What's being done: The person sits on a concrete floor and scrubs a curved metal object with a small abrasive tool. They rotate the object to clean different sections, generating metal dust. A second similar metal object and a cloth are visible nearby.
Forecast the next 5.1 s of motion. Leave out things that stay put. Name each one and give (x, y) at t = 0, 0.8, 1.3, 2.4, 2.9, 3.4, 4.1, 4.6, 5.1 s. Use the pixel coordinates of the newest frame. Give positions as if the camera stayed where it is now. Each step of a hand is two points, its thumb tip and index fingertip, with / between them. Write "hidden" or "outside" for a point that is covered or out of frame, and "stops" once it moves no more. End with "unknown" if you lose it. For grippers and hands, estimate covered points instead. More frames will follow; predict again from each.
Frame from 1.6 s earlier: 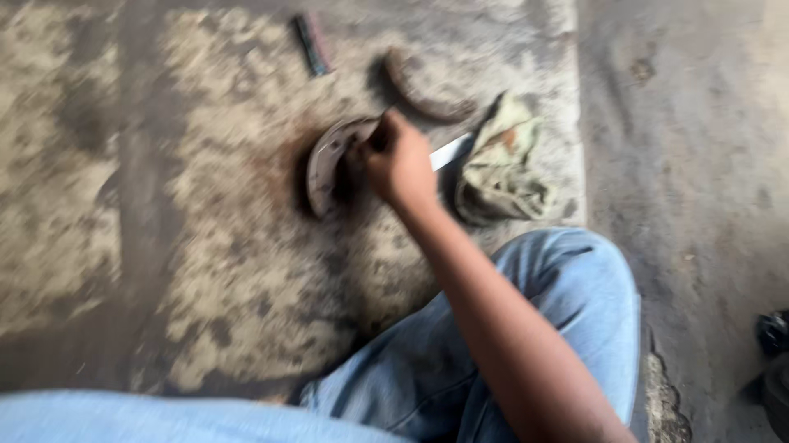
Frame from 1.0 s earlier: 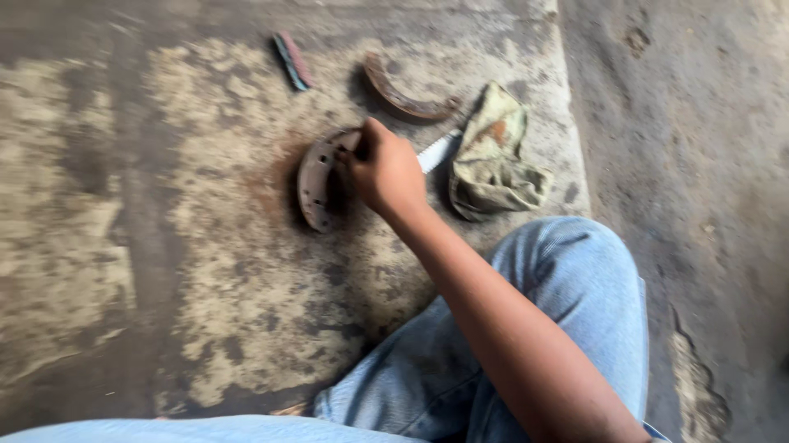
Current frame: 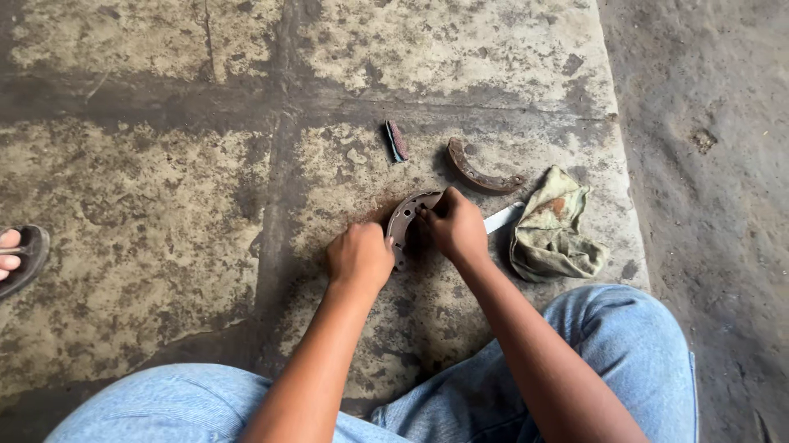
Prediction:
curved metal brake shoe: (406, 213) (406, 215) (406, 211) (410, 207) (408, 205) (406, 210) (403, 217) (413, 219) (425, 225)
small dark folded sandpaper: (423, 212) (421, 231) (442, 220) (470, 172) (435, 212) (426, 219) (414, 220) hidden hidden
left hand: (390, 239)/(376, 249) (393, 253)/(387, 256) (399, 252)/(388, 255) (402, 201)/(390, 178) (397, 193)/(390, 170) (387, 194)/(366, 183) (373, 209)/(375, 180) (394, 224)/(391, 225) (419, 242)/(399, 235)
right hand: (421, 212)/(440, 210) (416, 221)/(433, 221) (432, 220)/(452, 219) (472, 169)/(484, 173) (443, 212)/(444, 206) (432, 220)/(434, 215) (413, 221)/(411, 218) (396, 231)/(404, 207) (410, 229)/(422, 222)

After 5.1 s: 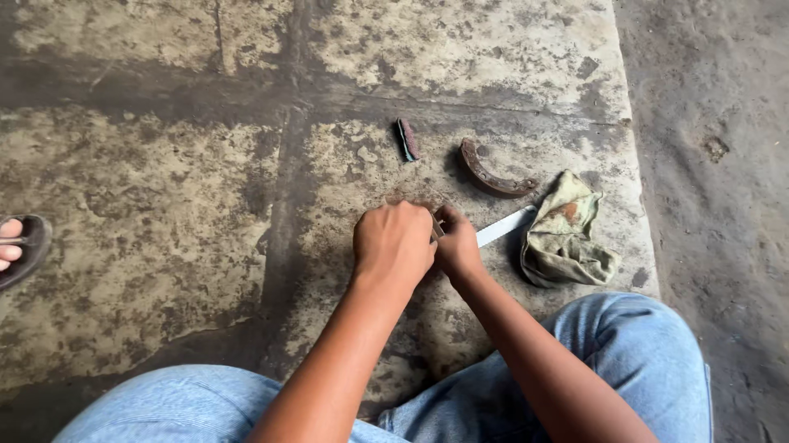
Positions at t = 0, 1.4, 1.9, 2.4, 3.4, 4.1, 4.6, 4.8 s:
curved metal brake shoe: (436, 229) (438, 229) (432, 224) (422, 212) (430, 189) (428, 198) stops
left hand: (429, 247)/(409, 239) (408, 242)/(403, 241) (417, 244)/(407, 236) (418, 234)/(395, 225) (391, 206)/(388, 190) (401, 218)/(395, 206) (395, 214)/(393, 206) (399, 219)/(395, 207)
right hand: (416, 231)/(429, 223) (411, 234)/(421, 211) (421, 244)/(411, 219) (414, 225)/(416, 221) (410, 207)/(411, 202) (414, 215)/(407, 201) (401, 212)/(402, 194) (407, 218)/(402, 195)

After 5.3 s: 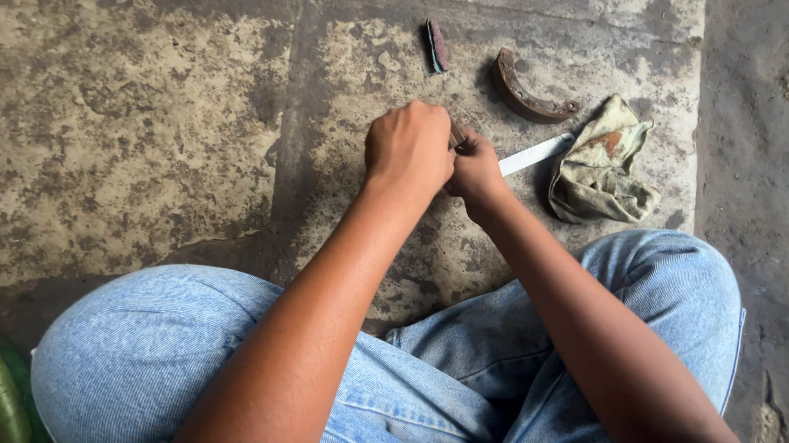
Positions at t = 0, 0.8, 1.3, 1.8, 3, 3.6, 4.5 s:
curved metal brake shoe: (455, 132) (463, 138) (452, 131) (452, 148) (475, 139) (491, 95) (514, 80)
small dark folded sandpaper: hidden hidden hidden hidden (557, 93) (573, 87) (575, 73)
left hand: (444, 153)/(428, 141) (436, 155)/(430, 146) (436, 151)/(426, 141) (447, 157)/(430, 144) (461, 143)/(443, 123) (471, 114)/(466, 80) (459, 111)/(525, 43)
right hand: (434, 149)/(440, 143) (439, 154)/(439, 145) (445, 156)/(448, 152) (447, 147)/(442, 144) (562, 96)/(558, 113) (581, 95)/(574, 105) (586, 79)/(564, 73)

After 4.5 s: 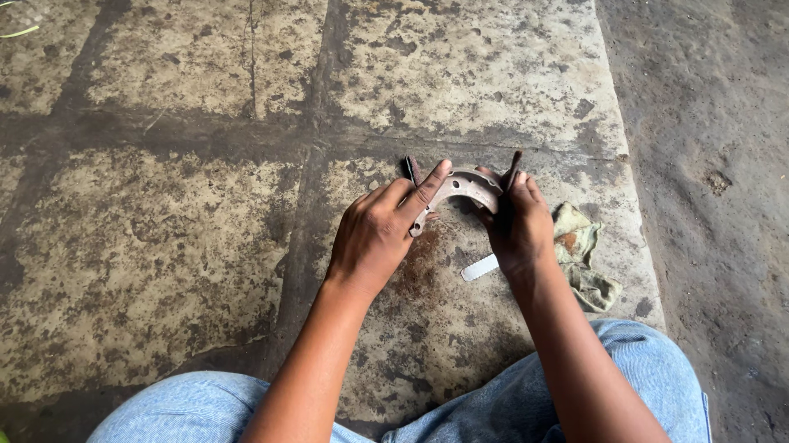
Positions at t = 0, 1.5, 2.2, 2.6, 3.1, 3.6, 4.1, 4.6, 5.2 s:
curved metal brake shoe: (457, 185) (463, 197) (463, 192) (451, 218) (462, 205) (459, 212) (452, 224) (420, 199) (419, 192)
small dark folded sandpaper: (513, 171) (504, 167) (526, 163) (516, 176) (515, 170) (523, 174) (509, 177) (506, 174) (461, 191)
left hand: (413, 214)/(446, 165) (400, 201)/(438, 176) (420, 218)/(424, 178) (427, 212)/(414, 235) (436, 216)/(421, 224) (409, 192)/(436, 218) (428, 216)/(445, 255) (408, 197)/(398, 219) (415, 204)/(399, 213)
right hand: (523, 175)/(505, 172) (518, 166)/(507, 169) (535, 170)/(519, 165) (518, 181)/(513, 181) (519, 174)/(492, 162) (526, 176)/(505, 171) (511, 177)/(499, 180) (510, 182)/(503, 179) (462, 193)/(468, 204)

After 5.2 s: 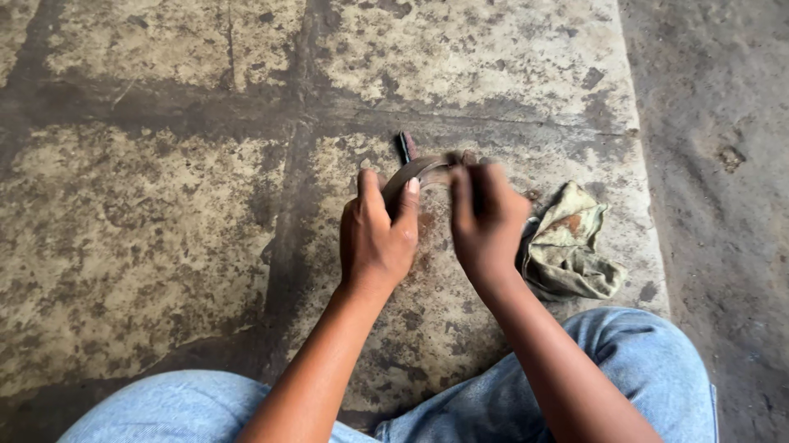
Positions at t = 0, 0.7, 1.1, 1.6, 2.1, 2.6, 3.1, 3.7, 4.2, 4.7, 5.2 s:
curved metal brake shoe: (414, 171) (413, 182) (420, 179) (419, 197) (423, 201) (423, 205) (433, 212) (429, 212) (427, 212) (433, 207) (434, 180)
small dark folded sandpaper: (461, 170) (450, 172) (467, 166) (479, 161) (461, 163) (446, 173) (463, 177) (456, 180) (463, 186) (474, 181) (513, 171)
left hand: (410, 184)/(393, 194) (424, 192)/(399, 197) (422, 187)/(407, 204) (422, 200)/(407, 215) (434, 204)/(417, 217) (435, 209)/(419, 218) (443, 218)/(420, 217) (439, 217)/(417, 220) (437, 214)/(415, 217) (441, 214)/(422, 220) (414, 187)/(410, 208)
right hand: (462, 172)/(468, 184) (460, 178)/(463, 181) (462, 169)/(473, 193) (474, 164)/(474, 188) (460, 169)/(470, 193) (454, 173)/(468, 199) (462, 181)/(469, 199) (460, 184)/(471, 204) (460, 189)/(464, 214) (473, 181)/(472, 208) (530, 149)/(516, 176)

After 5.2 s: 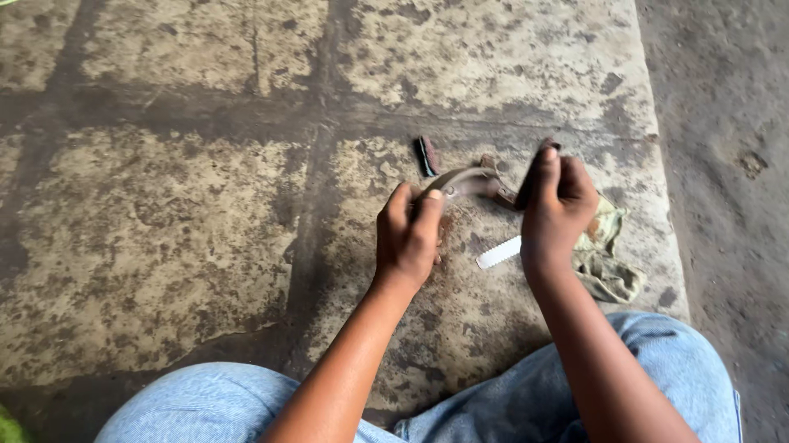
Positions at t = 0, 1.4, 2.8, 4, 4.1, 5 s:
curved metal brake shoe: (455, 182) (445, 208) (433, 191) (435, 197) (437, 197) (434, 209)
small dark folded sandpaper: (534, 174) (464, 197) (434, 212) (418, 223) (423, 225) (416, 230)
left hand: (436, 189)/(430, 210) (427, 197)/(432, 211) (419, 189)/(426, 206) (415, 194)/(424, 209) (413, 201)/(424, 212) (414, 205)/(427, 218)
right hand: (551, 152)/(537, 178) (466, 201)/(471, 198) (440, 220)/(446, 216) (427, 228)/(439, 230) (432, 215)/(442, 220) (425, 231)/(435, 243)

